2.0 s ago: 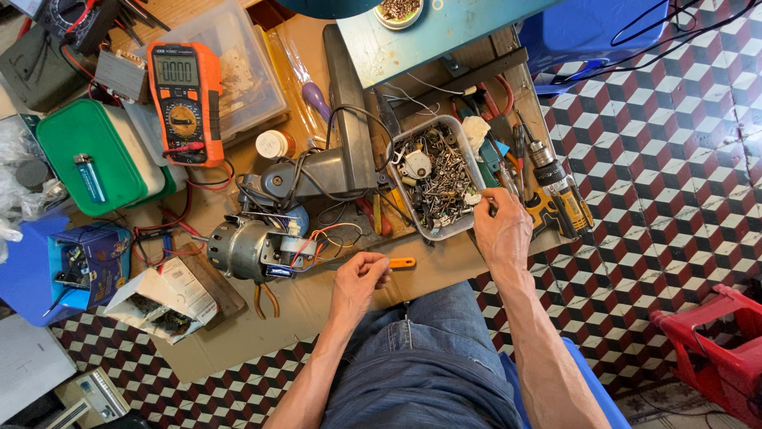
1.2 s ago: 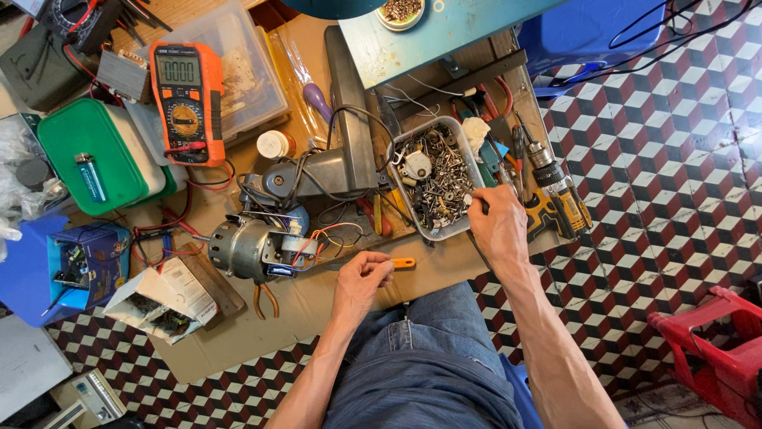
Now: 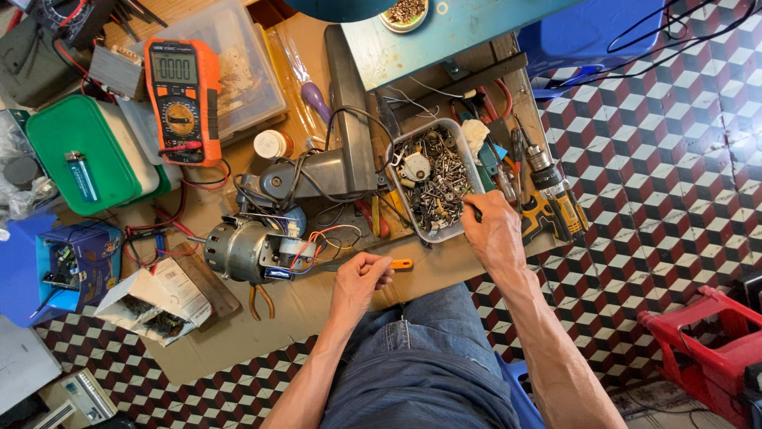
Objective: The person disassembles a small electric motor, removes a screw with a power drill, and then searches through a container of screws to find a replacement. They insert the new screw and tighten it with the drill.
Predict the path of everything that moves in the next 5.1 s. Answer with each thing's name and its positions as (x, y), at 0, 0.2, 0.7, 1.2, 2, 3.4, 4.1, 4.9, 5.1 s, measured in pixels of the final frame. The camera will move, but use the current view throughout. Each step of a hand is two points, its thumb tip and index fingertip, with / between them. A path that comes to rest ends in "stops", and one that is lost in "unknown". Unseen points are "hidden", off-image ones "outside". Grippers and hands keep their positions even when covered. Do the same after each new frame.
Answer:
left hand: (385, 261)/(387, 265) (385, 259)/(387, 264) (384, 260)/(385, 266) (386, 259)/(386, 264) (387, 260)/(387, 267) (374, 255)/(376, 261) (360, 259)/(364, 264) (380, 277)/(381, 281) (382, 282)/(383, 286)
right hand: (467, 209)/(466, 200) (469, 213)/(467, 206) (472, 194)/(471, 189) (477, 197)/(478, 190) (442, 212)/(442, 204) (452, 161)/(456, 160) (452, 172)/(455, 176) (485, 207)/(471, 204) (488, 216)/(477, 213)

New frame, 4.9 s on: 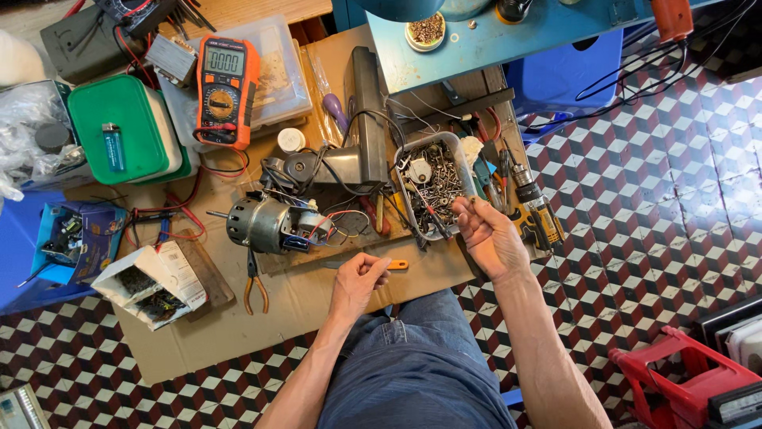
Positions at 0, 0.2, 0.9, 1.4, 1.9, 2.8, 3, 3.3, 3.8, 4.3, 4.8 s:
small metal nut: (472, 200) (474, 206) (350, 277) (301, 269) hidden hidden hidden hidden hidden hidden hidden
left hand: (385, 262)/(384, 268) (386, 266)/(386, 272) (310, 291)/(318, 289) (246, 280)/(251, 270) (249, 251)/(260, 251) (266, 245)/(273, 247) (267, 244)/(275, 246) (267, 245)/(276, 248) (269, 242)/(277, 245) stops
right hand: (482, 199)/(470, 198) (484, 207)/(474, 205) (355, 261)/(350, 259) (310, 261)/(308, 257) (292, 245)/(292, 242) (287, 246)/(288, 244) (288, 244)/(290, 242) (285, 255)/(286, 245) (291, 257)/(290, 243) (289, 257)/(287, 245) (293, 249)/(292, 242)

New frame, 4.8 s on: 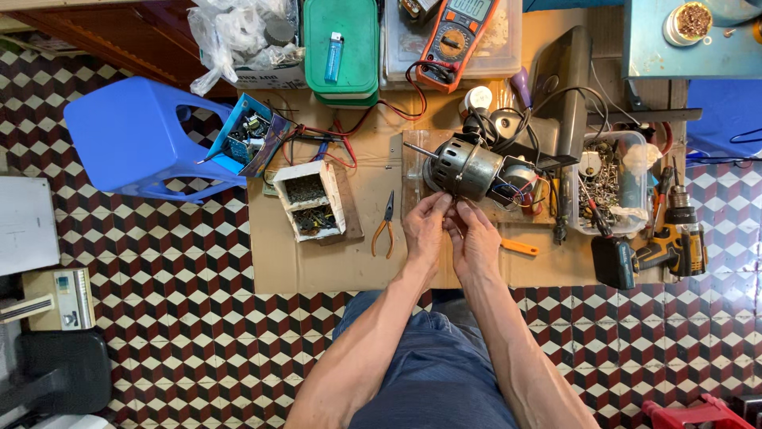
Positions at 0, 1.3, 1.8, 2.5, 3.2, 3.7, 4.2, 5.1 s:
left hand: (445, 198)/(447, 195) (448, 196)/(449, 194) (447, 204)/(447, 197) (442, 207)/(442, 199) (437, 212)/(437, 207) (436, 214)/(437, 207) (433, 214)/(433, 207) (429, 202)/(431, 202)
right hand: (464, 207)/(460, 201) (463, 197)/(462, 197) (462, 200)/(460, 199) (456, 201)/(455, 197) (452, 208)/(449, 203) (449, 210)/(446, 208) stops

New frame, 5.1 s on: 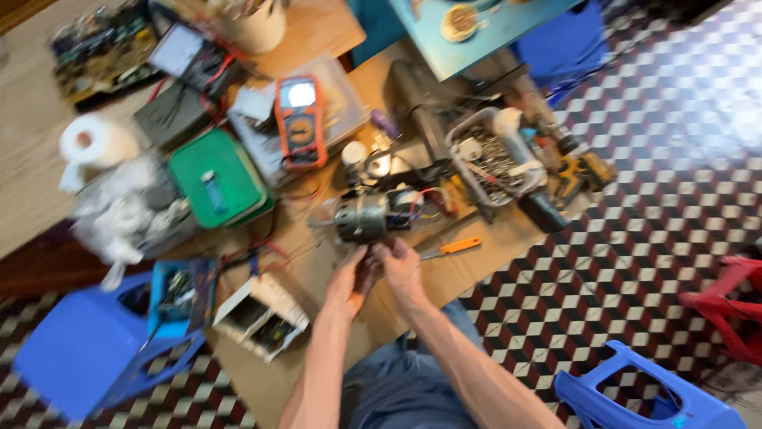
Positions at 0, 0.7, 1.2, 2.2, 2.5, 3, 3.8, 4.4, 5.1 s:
left hand: (361, 246)/(364, 244) (357, 253)/(359, 255) (355, 255)/(357, 253) (351, 255)/(357, 254) (351, 255)/(355, 256) (349, 257)/(350, 258) (356, 254)/(357, 252) (366, 250)/(363, 245) (355, 263)/(356, 258)
right hand: (375, 245)/(371, 243) (371, 251)/(369, 250) (370, 252)/(369, 250) (368, 254)/(367, 252) (367, 254)/(367, 254) (367, 254)/(366, 255) (374, 252)/(375, 256) (382, 252)/(373, 246) (592, 214)/(588, 212)

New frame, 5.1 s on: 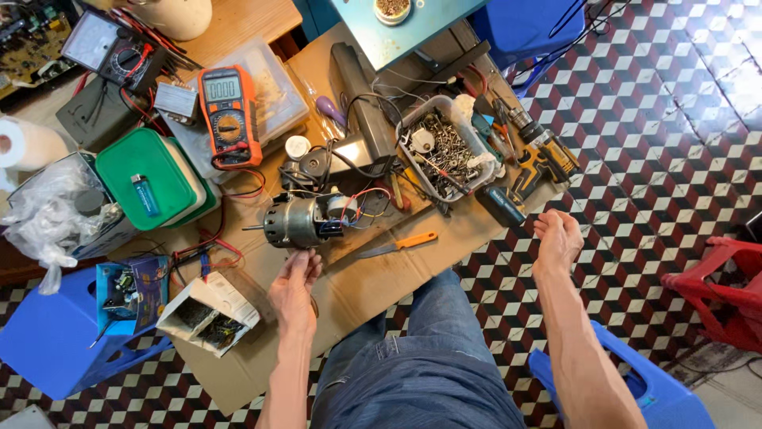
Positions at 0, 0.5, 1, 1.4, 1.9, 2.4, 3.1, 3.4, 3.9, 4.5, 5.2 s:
yellow and black cordless drill: (545, 153) (547, 145) (616, 200) (487, 217) (471, 208) (472, 208) (468, 209) (487, 206) (481, 207) stops
left hand: (302, 258)/(304, 252) (305, 244)/(308, 240) (339, 216)/(342, 214) (344, 208)/(348, 207) (343, 209)/(345, 209) (345, 209)/(347, 208) (347, 210)/(353, 208) stops
right hand: (551, 208)/(549, 205) (518, 146)/(521, 148) (618, 210)/(592, 203) (477, 234)/(464, 226) (457, 229)/(446, 223) (459, 230)/(445, 224) (451, 236)/(441, 225) (470, 236)/(457, 223) (464, 237)/(452, 222) stops

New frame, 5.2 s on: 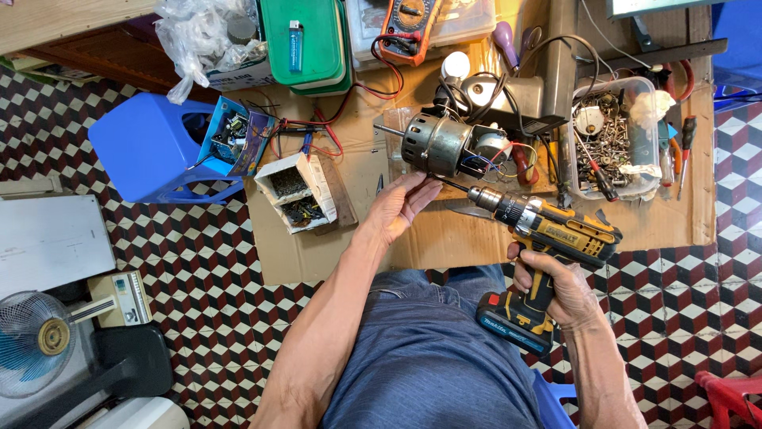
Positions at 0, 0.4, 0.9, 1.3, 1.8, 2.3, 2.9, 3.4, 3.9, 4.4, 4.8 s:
yellow and black cordless drill: (557, 236) (558, 237) (558, 236) (556, 235) (556, 235) (557, 234) (561, 228) (566, 226) (592, 237) (638, 333) (667, 347)
silver electric fan motor: (435, 145) (435, 145) (435, 145) (435, 145) (435, 145) (440, 142) (441, 138) (445, 136) stops
left hand: (418, 176)/(424, 175) (420, 176)/(426, 174) (421, 176)/(426, 174) (421, 175)/(427, 173) (422, 174)/(426, 172) (425, 174)/(429, 172) (430, 171)/(435, 170) (435, 167)/(438, 167) (420, 163)/(424, 159) (399, 158)/(395, 144) (381, 156)/(376, 154)
right hand: (526, 257)/(519, 240) (528, 258)/(519, 239) (529, 256)/(521, 239) (528, 254)/(519, 236) (528, 253)/(521, 236) (532, 252)/(522, 236) (535, 246)/(526, 231) (536, 244)/(522, 235) (558, 257)/(549, 244) (599, 320)/(600, 308) (632, 342)/(623, 324)

